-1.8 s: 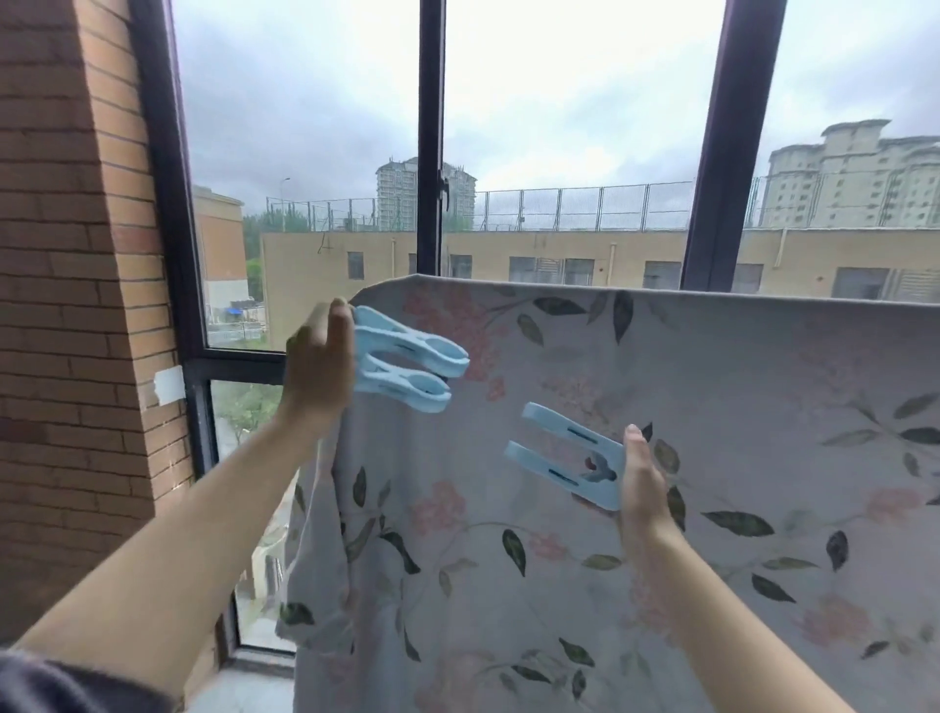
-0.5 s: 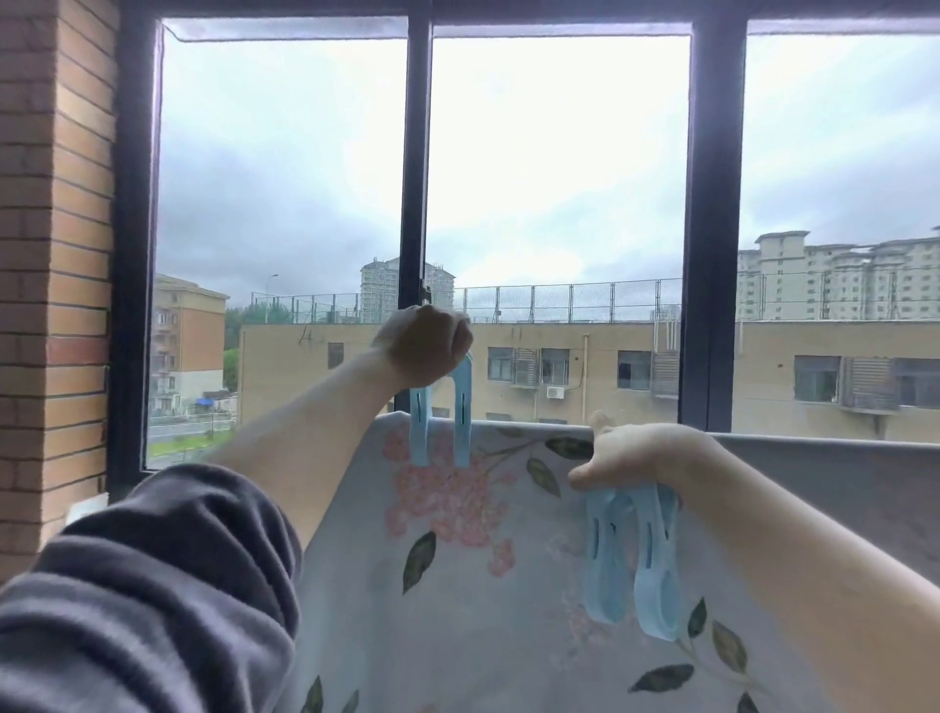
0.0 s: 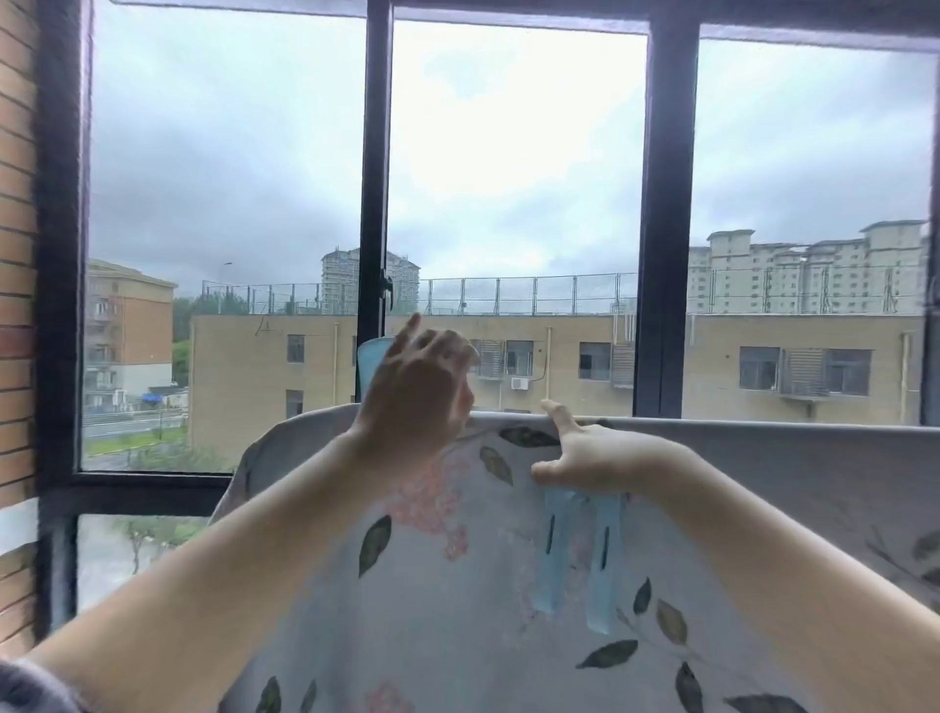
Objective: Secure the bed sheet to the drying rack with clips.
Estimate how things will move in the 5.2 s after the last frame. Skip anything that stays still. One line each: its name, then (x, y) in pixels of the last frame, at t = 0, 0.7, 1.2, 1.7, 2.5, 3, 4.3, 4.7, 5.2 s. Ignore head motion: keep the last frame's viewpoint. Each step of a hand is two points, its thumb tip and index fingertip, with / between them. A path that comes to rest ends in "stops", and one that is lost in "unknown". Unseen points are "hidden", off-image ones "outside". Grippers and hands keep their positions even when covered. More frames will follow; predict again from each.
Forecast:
light blue plastic clip: (376, 368) (394, 388) (413, 360) (401, 387) (399, 381) (399, 381) hidden hidden hidden
light blue plastic clip: (582, 541) (567, 543) (579, 550) (574, 555) (721, 618) outside outside outside outside
left hand: (462, 380)/(471, 355) (438, 320)/(399, 353) (429, 269)/(423, 306) (435, 307)/(414, 351) (615, 519)/(618, 504) outside outside outside outside
right hand: (530, 466)/(543, 397) (524, 464)/(531, 405) (532, 477)/(535, 412) (526, 478)/(533, 408) (684, 523)/(683, 482) outside outside outside outside

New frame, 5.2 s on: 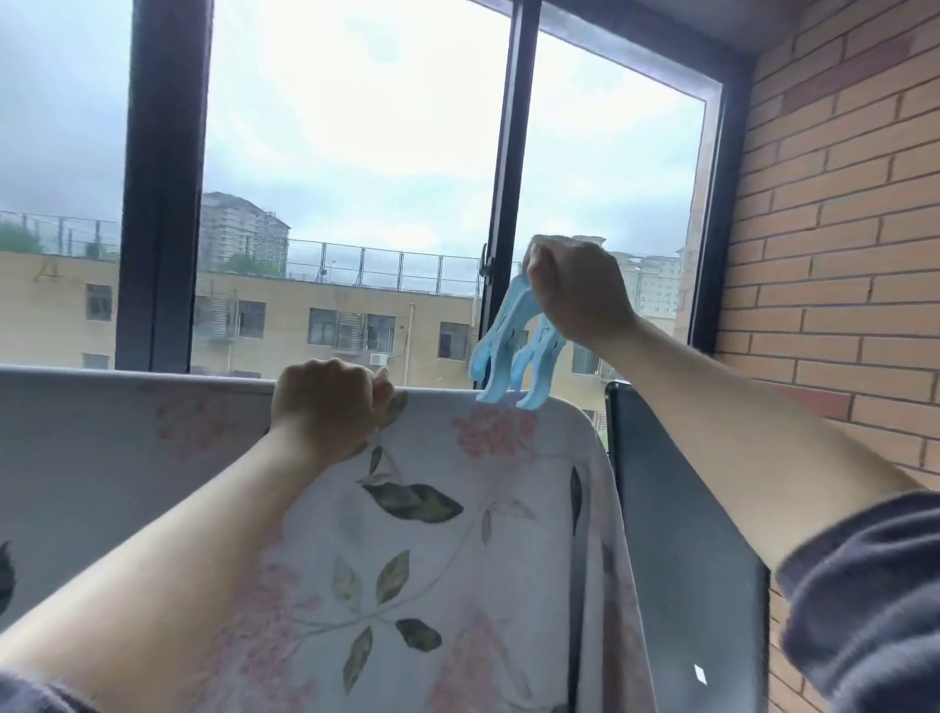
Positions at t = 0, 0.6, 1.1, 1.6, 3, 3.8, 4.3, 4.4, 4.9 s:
light blue plastic clip: (520, 338) (498, 376) (498, 366) (498, 366) (497, 355) (499, 367) stops
floral bed sheet: (316, 559) (316, 559) (316, 559) (316, 559) (316, 559) (316, 559) (316, 559) (316, 559) (331, 584)
left hand: (385, 361)/(355, 394) (389, 362)/(358, 397) (389, 361)/(355, 398) (390, 363)/(356, 398) (452, 386)/(441, 384) (454, 387)/(438, 393) (450, 387)/(437, 392) (447, 386)/(430, 392) (452, 399)/(430, 390)
right hand: (536, 242)/(535, 279) (482, 278)/(488, 318) (542, 348)/(517, 380) (565, 377)/(553, 403) (506, 352)/(493, 334) (495, 287)/(483, 319) (483, 273)/(466, 307) (520, 289)/(496, 324) (593, 546)/(586, 546)

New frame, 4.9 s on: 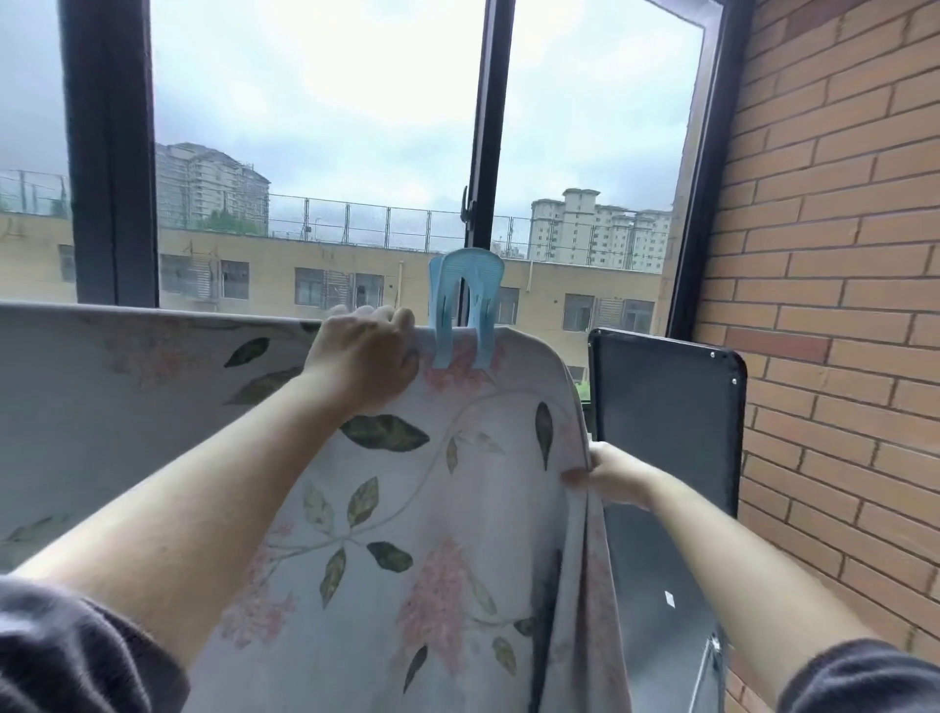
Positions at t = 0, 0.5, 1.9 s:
floral bed sheet: (308, 522) (335, 528) (240, 594)
left hand: (421, 336)/(398, 328) (415, 344)/(391, 332) (375, 593)/(381, 526)
right hand: (566, 481)/(560, 481) (647, 461)/(639, 465) (544, 598)/(569, 553)

